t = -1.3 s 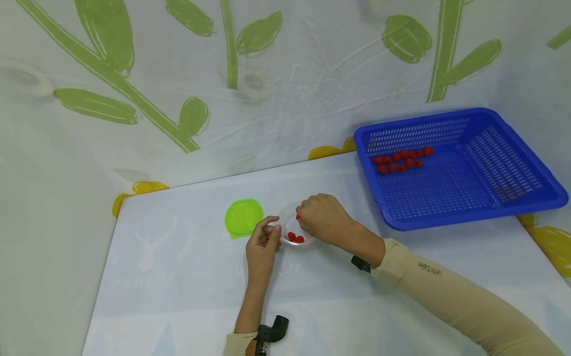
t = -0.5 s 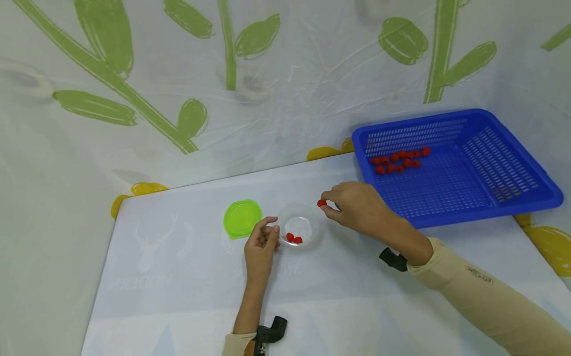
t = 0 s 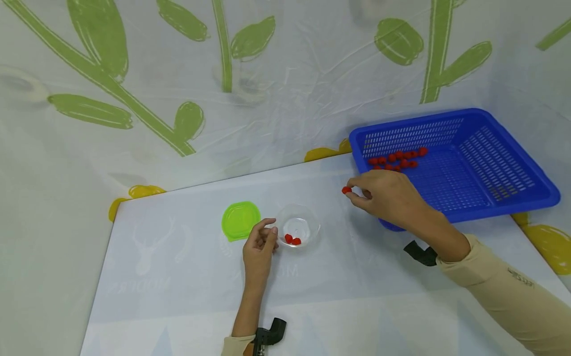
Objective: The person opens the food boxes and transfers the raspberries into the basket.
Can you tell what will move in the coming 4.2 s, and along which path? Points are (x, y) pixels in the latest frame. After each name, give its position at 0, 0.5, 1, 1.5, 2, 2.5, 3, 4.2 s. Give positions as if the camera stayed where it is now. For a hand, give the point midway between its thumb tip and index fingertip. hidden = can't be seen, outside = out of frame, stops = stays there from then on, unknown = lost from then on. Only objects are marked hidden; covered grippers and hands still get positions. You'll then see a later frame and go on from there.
red raspberry: (346, 190) (376, 174) (400, 157) (417, 151) (424, 146) (424, 149) (424, 152) (421, 162)
right hand: (349, 195) (381, 180) (405, 164) (418, 153) (425, 146) (426, 151) (425, 156) (419, 157)

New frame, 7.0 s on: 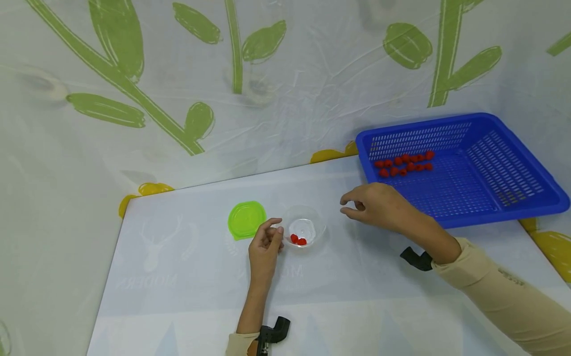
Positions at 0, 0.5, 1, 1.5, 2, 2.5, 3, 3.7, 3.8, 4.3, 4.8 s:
red raspberry: (302, 241) (302, 241) (302, 241) (302, 241) (302, 241) (300, 240) (306, 232) (315, 219) (322, 215) (364, 192) (409, 164)
right hand: (341, 211) (327, 222) (313, 231) (301, 236) (300, 240) (303, 243) (303, 239) (319, 224) (325, 220) (368, 198) (415, 169)

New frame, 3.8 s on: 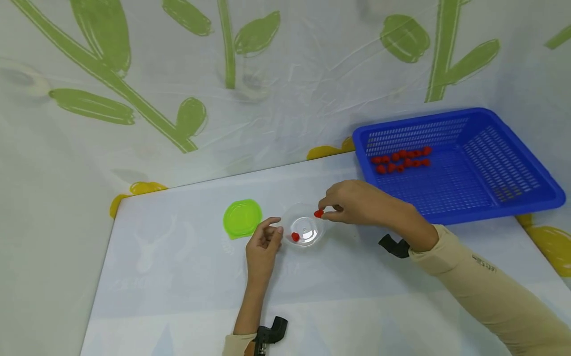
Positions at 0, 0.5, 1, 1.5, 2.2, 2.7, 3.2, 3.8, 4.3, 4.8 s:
red raspberry: (319, 214) (362, 190) (407, 161) (425, 149) (429, 155) (431, 158) (431, 160) hidden hidden (432, 161)
right hand: (322, 219) (366, 195) (412, 166) (430, 150) (436, 156) (435, 159) (432, 156) (413, 156) (384, 174) (346, 199)

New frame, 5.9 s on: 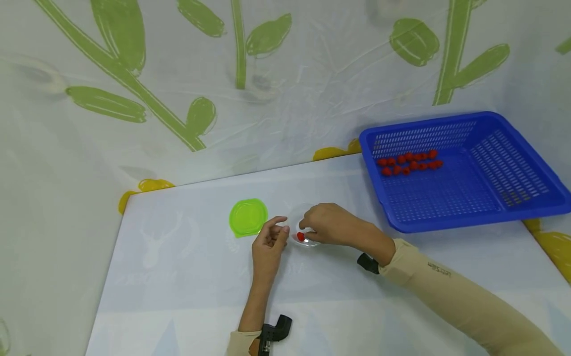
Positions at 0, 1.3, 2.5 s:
red raspberry: (301, 236) (327, 210) (398, 166)
right hand: (304, 236) (331, 216) (401, 171)

